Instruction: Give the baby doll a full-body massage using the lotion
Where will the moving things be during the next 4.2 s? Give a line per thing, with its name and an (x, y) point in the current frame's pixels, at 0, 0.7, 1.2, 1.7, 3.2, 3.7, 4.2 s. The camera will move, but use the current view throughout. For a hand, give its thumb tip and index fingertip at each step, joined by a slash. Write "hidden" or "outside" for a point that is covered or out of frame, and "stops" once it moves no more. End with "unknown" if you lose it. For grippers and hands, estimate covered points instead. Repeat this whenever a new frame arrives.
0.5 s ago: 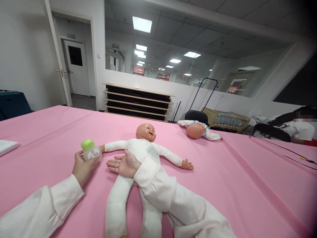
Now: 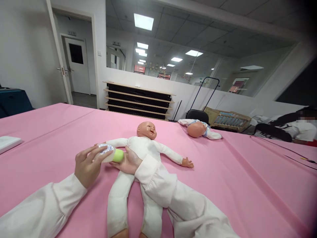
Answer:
clear lotion bottle with green cap: (110, 154) (101, 154) stops
left hand: (100, 156)/(112, 151) (106, 157)/(96, 143) (136, 202)/(146, 169) (148, 176)/(157, 170) (151, 164)/(160, 169) (153, 163)/(160, 167) (149, 148)/(154, 148)
right hand: (125, 144)/(108, 150) (121, 146)/(109, 151) (137, 138)/(109, 142) (147, 143)/(142, 141) (137, 149)/(132, 148) (135, 146)/(132, 146) (148, 147)/(143, 142)

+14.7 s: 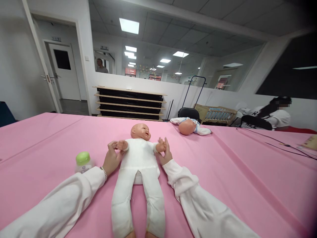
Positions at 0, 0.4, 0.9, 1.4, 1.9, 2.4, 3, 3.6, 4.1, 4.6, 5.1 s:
left hand: (123, 149)/(118, 141) (125, 137)/(125, 136) (124, 141)/(116, 131) (121, 151)/(120, 144) (126, 137)/(125, 136) (118, 163)/(124, 156) (124, 143)/(121, 140) (126, 139)/(121, 131) (111, 169)/(122, 159) (112, 168)/(123, 158) (122, 149)/(117, 143)

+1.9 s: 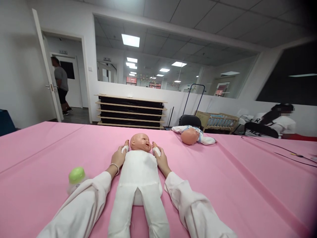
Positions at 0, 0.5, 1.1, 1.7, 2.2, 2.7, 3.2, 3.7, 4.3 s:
left hand: (125, 149)/(124, 147) (115, 180)/(122, 171) (122, 156)/(120, 153) (125, 150)/(119, 142) (107, 187)/(120, 175) (108, 185)/(120, 174) (120, 162)/(115, 155) (123, 150)/(121, 148) (109, 187)/(117, 173)
right hand: (155, 150)/(157, 147) (161, 176)/(158, 169) (161, 155)/(164, 149) (156, 154)/(161, 146) (166, 183)/(156, 173) (166, 182)/(155, 171) (159, 164)/(164, 151) (157, 150)/(157, 149) (164, 182)/(156, 173)

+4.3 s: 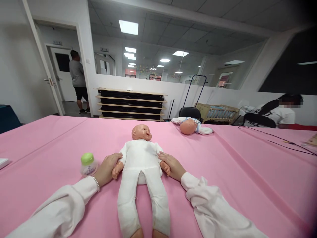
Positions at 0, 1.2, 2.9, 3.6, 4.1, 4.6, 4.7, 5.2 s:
left hand: (116, 170)/(122, 158) (119, 136)/(112, 129) (116, 138)/(108, 137) (132, 138)/(133, 130) (123, 135)/(116, 128) (125, 137)/(121, 130) (119, 137)/(111, 134) (135, 141)/(141, 134)
right hand: (163, 165)/(157, 158) (169, 141)/(177, 140) (168, 144)/(175, 143) (153, 144)/(149, 137) (159, 142)/(161, 133) (160, 143)/(163, 136) (165, 143)/(171, 140) (150, 144)/(142, 142)

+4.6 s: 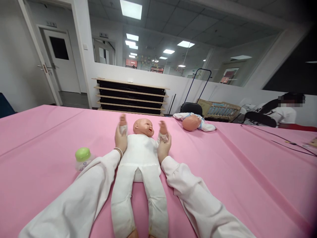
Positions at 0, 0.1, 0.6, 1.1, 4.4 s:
left hand: (124, 131)/(120, 124) (118, 132)/(110, 128) (135, 136)/(142, 129) (114, 131)/(109, 127) unknown
right hand: (162, 139)/(165, 132) (166, 139)/(173, 136) (151, 140)/(143, 137) (169, 140)/(177, 136) (118, 193)/(119, 194)

